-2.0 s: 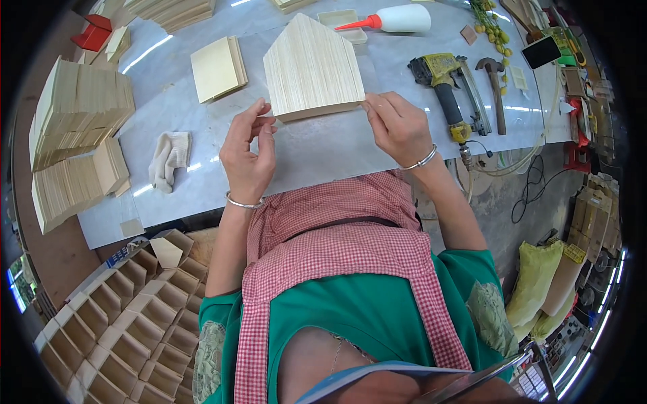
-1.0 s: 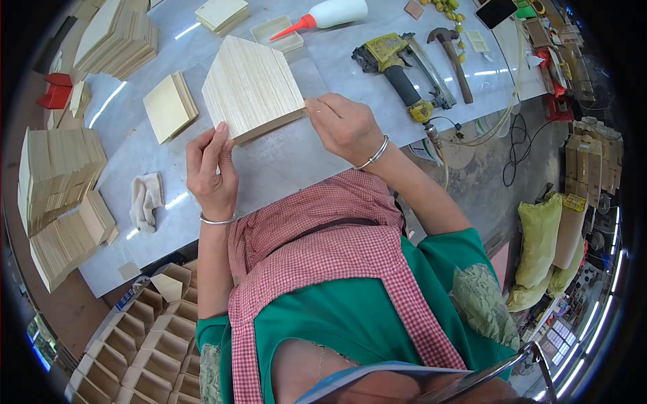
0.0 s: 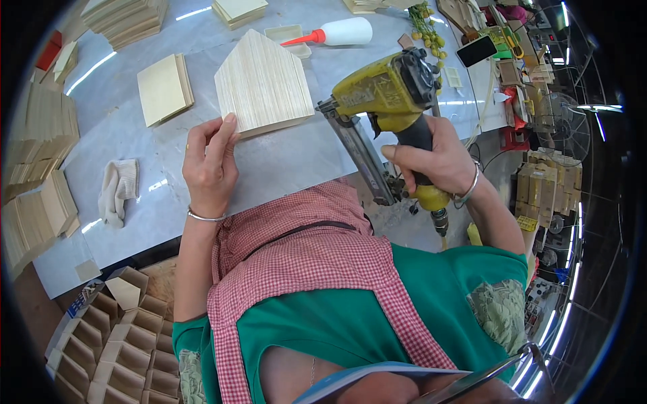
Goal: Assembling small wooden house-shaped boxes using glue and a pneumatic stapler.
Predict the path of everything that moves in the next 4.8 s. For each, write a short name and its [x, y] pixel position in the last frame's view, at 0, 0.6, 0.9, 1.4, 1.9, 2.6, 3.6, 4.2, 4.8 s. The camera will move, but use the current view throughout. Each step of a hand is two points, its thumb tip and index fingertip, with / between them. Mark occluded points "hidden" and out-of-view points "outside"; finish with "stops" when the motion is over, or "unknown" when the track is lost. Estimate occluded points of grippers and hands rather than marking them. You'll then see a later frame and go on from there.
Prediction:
house-shaped wooden box: [263, 85] [261, 85] [257, 85] [254, 82] [244, 81] [249, 83] [255, 93] stops
yellow pneumatic stapler: [389, 116] [383, 119] [350, 119] [341, 115] [304, 118] [334, 96] [368, 79] [367, 80] [315, 49]
left hand: [232, 132]/[233, 114] [232, 133]/[233, 114] [233, 134]/[235, 115] [239, 134]/[236, 113] [222, 152]/[232, 116] [230, 113]/[224, 90] [240, 92]/[247, 85] [244, 98]/[247, 90] [252, 104]/[245, 97]
right hand: [387, 153]/[384, 139] [383, 158]/[381, 147] [357, 168]/[356, 151] [354, 161]/[361, 152] [317, 172]/[329, 158] [349, 144]/[365, 147] [397, 121]/[393, 108] [388, 123]/[390, 106] [333, 88]/[324, 65]

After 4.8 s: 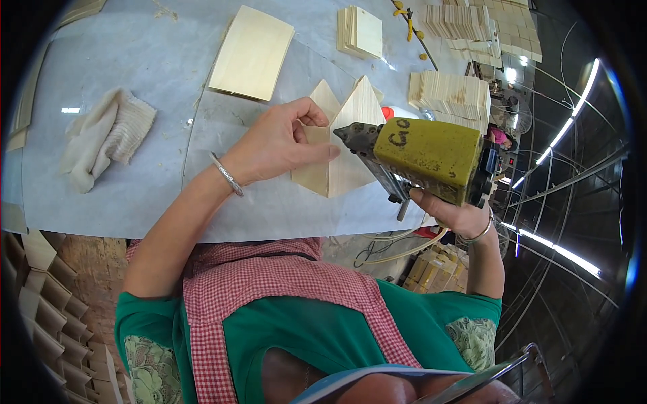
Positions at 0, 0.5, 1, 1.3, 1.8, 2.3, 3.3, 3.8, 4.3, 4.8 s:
yellow pneumatic stapler: [425, 167] [419, 165] [417, 165] [424, 196] [414, 203] [423, 184] [398, 194] stops
left hand: [336, 154]/[320, 133] [336, 155]/[318, 131] [329, 154]/[319, 130] [334, 152]/[320, 128] [333, 150]/[321, 126] [342, 140]/[325, 128] [335, 174]/[355, 153] [320, 176]/[342, 163] [314, 174]/[339, 162] [320, 170]/[340, 165]
right hand: [415, 203]/[415, 177] [415, 198]/[414, 174] [418, 206]/[421, 178] [418, 239]/[420, 213] [416, 248]/[418, 217] [415, 202]/[420, 197] [336, 160]/[335, 142] [336, 163]/[325, 150] [333, 160]/[325, 148] [331, 158]/[324, 148]

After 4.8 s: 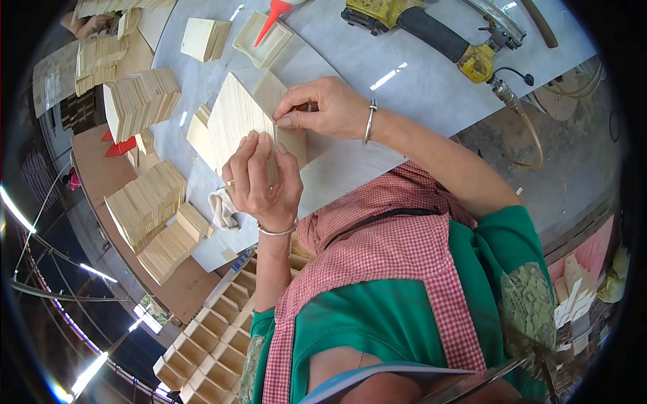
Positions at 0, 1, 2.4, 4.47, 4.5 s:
house-shaped wooden box: [255, 123] [233, 133] [224, 147] [264, 151] [269, 148]
yellow pneumatic stapler: [430, 26] [424, 3] [348, 60] [489, 17] [484, 18]
left hand: [274, 148]/[267, 136] [285, 142]/[273, 128] [290, 145]/[273, 128] [259, 120]/[280, 89] [267, 117]/[290, 84]
right hand: [281, 123]/[277, 119] [445, 33]/outside [307, 174]/[337, 153] [480, 71]/[475, 25] [485, 59]/[477, 12]

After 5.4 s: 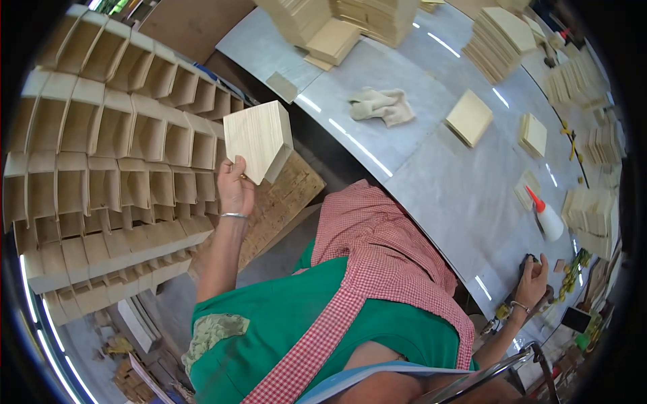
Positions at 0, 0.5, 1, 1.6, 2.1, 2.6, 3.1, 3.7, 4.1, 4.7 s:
house-shaped wooden box: [258, 139] [248, 119] stops
yellow pneumatic stapler: [528, 271] [523, 280] [518, 290] stops
square wooden panel: [536, 133] [536, 133] [536, 133] [530, 131] [531, 134] [509, 188] [502, 197] [508, 170] [500, 171] [498, 172]
rectangular wooden panel: [470, 117] [470, 117] [470, 117] [470, 117] [469, 114] [450, 107] [462, 155] [477, 188] [475, 191] [486, 196]
left hand: [242, 155]/[240, 154] [247, 134]/[248, 134] [238, 154]/[244, 149] [386, 116]/[385, 105] [470, 142]/[466, 104] [452, 125]/[444, 84] [455, 154]/[454, 145] [466, 187]/[463, 179] [465, 188]/[462, 182] [482, 188]/[488, 172]
right hand: [530, 260]/[540, 254] [523, 248]/[530, 244] [508, 231]/[516, 227] [515, 134]/[543, 140] [523, 140]/[543, 141] [527, 199]/[511, 179] [513, 211]/[509, 195] [526, 181]/[522, 178] [517, 179]/[512, 178] [513, 184]/[509, 180]

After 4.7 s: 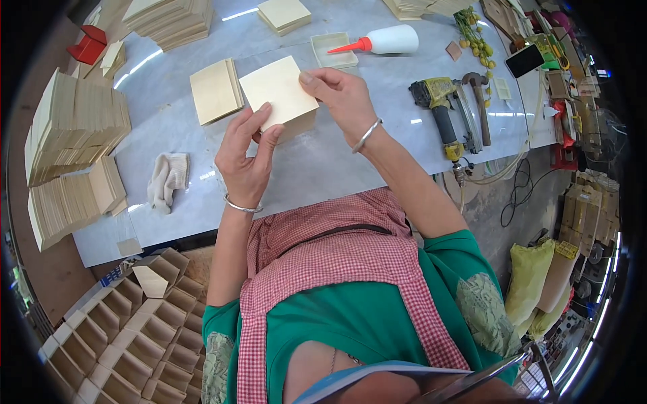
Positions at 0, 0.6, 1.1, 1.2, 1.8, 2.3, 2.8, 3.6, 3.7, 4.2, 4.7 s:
yellow pneumatic stapler: [445, 113] [445, 113] [445, 113] [445, 113] [445, 113] [445, 113] [445, 113] [445, 113] [445, 113] [445, 106] [407, 114]
rectangular wooden panel: [293, 126] [294, 128] [295, 127] [295, 127] [294, 127] [294, 127] [294, 127] [296, 129] [296, 129] [302, 126] [307, 123]
right hand: [301, 80]/[299, 80] [316, 112]/[308, 100] [317, 114]/[319, 99] [317, 112]/[322, 101] [321, 114]/[322, 107] [323, 121]/[319, 106] [322, 120]/[318, 105] [312, 117]/[305, 106] [315, 119]/[308, 103] [437, 127]/[456, 101] [414, 153]/[416, 138]

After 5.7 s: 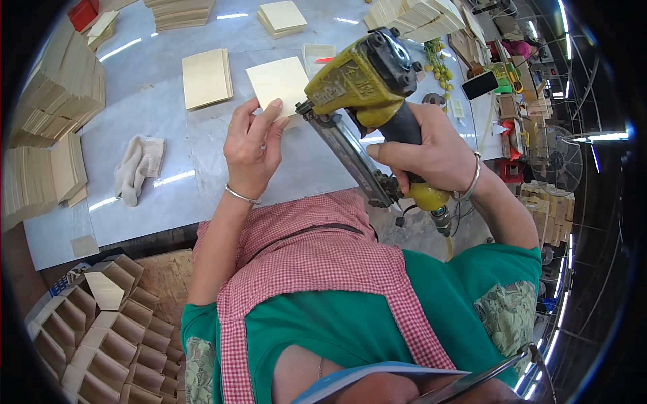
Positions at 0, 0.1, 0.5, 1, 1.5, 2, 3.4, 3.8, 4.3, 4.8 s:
yellow pneumatic stapler: [369, 111] [368, 113] [368, 119] [351, 120] [345, 123] [338, 124] [399, 134] stops
white glue bottle with red nozzle: [329, 60] [329, 60] [329, 60] [329, 60] [329, 60] [329, 60] [351, 67] [379, 66] [379, 85] [376, 81]
square wooden panel: [280, 87] [281, 86] [282, 90] [282, 89] [280, 89] [281, 89] [293, 90] [286, 106] [285, 100] [286, 99]
rectangular wooden panel: [293, 121] [293, 122] [291, 125] hidden hidden hidden [319, 136] [288, 130] [298, 122] [301, 120]
left hand: [281, 118]/[279, 101] [281, 118]/[280, 101] [276, 128]/[277, 107] [274, 125]/[279, 101] [259, 133]/[275, 102] [260, 136]/[277, 104] [302, 136]/[309, 129] [270, 133]/[271, 124] [275, 129]/[267, 117] [276, 128]/[271, 119]
right hand: [376, 152]/[378, 143] [376, 153]/[378, 144] [378, 160]/[381, 152] [364, 165]/[369, 157] [362, 169]/[362, 158] [367, 170]/[363, 152] [362, 68]/[365, 49] [382, 75]/[386, 60] [411, 76]/[401, 49] [401, 75]/[400, 44]

